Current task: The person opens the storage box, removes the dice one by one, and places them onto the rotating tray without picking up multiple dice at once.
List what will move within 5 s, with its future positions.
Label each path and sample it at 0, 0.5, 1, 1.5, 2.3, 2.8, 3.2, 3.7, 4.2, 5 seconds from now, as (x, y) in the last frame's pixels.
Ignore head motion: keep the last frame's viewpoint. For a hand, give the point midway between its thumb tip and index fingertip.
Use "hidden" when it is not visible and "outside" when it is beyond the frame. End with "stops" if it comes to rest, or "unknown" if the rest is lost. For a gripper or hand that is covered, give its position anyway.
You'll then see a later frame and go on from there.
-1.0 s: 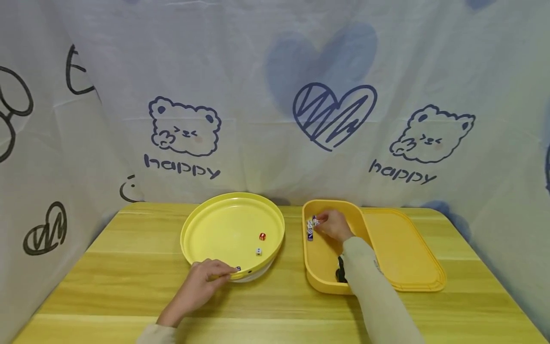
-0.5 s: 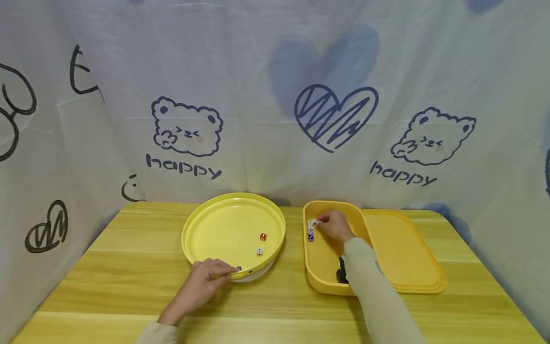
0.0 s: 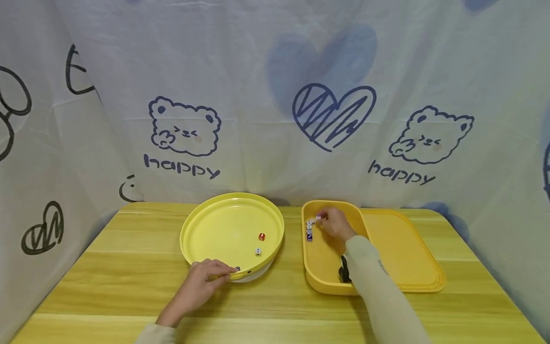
white die: (318, 218) (315, 212) (306, 213) (286, 224) (265, 236) (263, 239) (264, 240) (265, 248) stops
right hand: (314, 217) (311, 212) (300, 214) (283, 223) (264, 237) (262, 238) (262, 240) (265, 238) (269, 236) (299, 199)

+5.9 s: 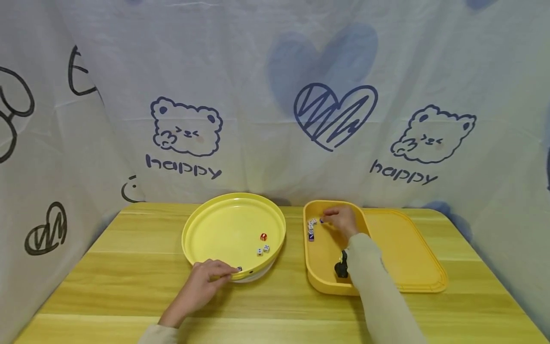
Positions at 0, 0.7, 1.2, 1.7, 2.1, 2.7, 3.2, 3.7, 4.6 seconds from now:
blue die: (322, 220) (321, 219) (311, 202) (280, 217) (268, 234) (259, 245) (254, 245) (254, 245) (256, 257)
right hand: (319, 214) (317, 218) (306, 202) (276, 217) (266, 233) (257, 242) (252, 242) (253, 243) (264, 231)

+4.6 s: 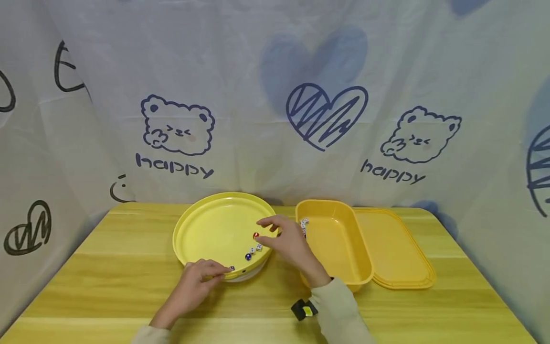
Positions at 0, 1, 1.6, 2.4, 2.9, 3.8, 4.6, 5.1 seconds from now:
white die: (306, 220) (306, 220) (306, 220) (308, 219) (312, 204) (283, 201) (255, 237) (253, 244)
right hand: (257, 229) (304, 195) (307, 217) (305, 218) (308, 204) (281, 203) (254, 237) (252, 242)

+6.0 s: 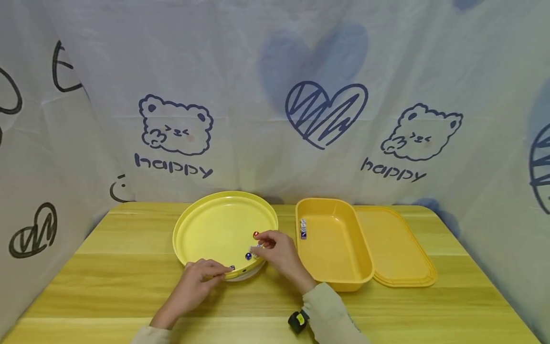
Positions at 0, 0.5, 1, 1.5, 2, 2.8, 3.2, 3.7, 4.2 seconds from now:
white die: (302, 222) (302, 222) (302, 222) (302, 222) (302, 222) (302, 223) (303, 223) (304, 215) (298, 205)
right hand: (253, 241) (267, 221) (282, 192) (300, 199) (303, 221) (302, 220) (301, 220) (302, 214) (295, 204)

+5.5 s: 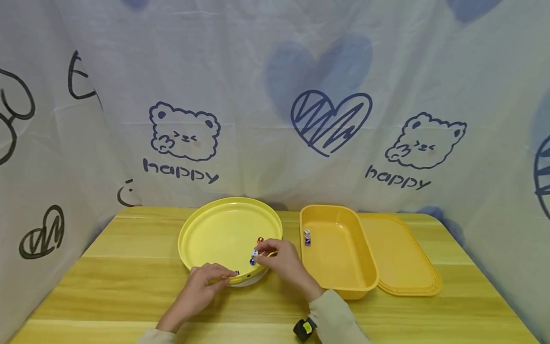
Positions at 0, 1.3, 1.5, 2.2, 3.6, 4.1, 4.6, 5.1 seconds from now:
white die: (255, 252) (253, 252) (251, 264) stops
right hand: (254, 249) (253, 250) (254, 247) (251, 239) (306, 223) (306, 232) (306, 239) (306, 238)

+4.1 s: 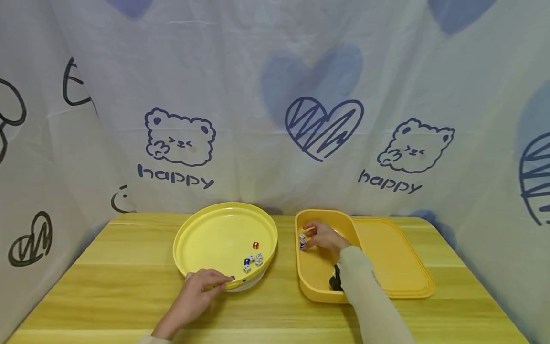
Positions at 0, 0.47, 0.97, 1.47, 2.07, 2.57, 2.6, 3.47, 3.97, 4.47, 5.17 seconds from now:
blue die: (303, 247) (303, 246) (303, 243) (302, 241) (304, 239) (305, 238) (306, 238) (300, 219) (284, 218) (266, 227) (249, 251)
right hand: (301, 236) (301, 242) (301, 242) (299, 241) (300, 237) (302, 236) (302, 235) (298, 217) (282, 217) (266, 225) (249, 249)

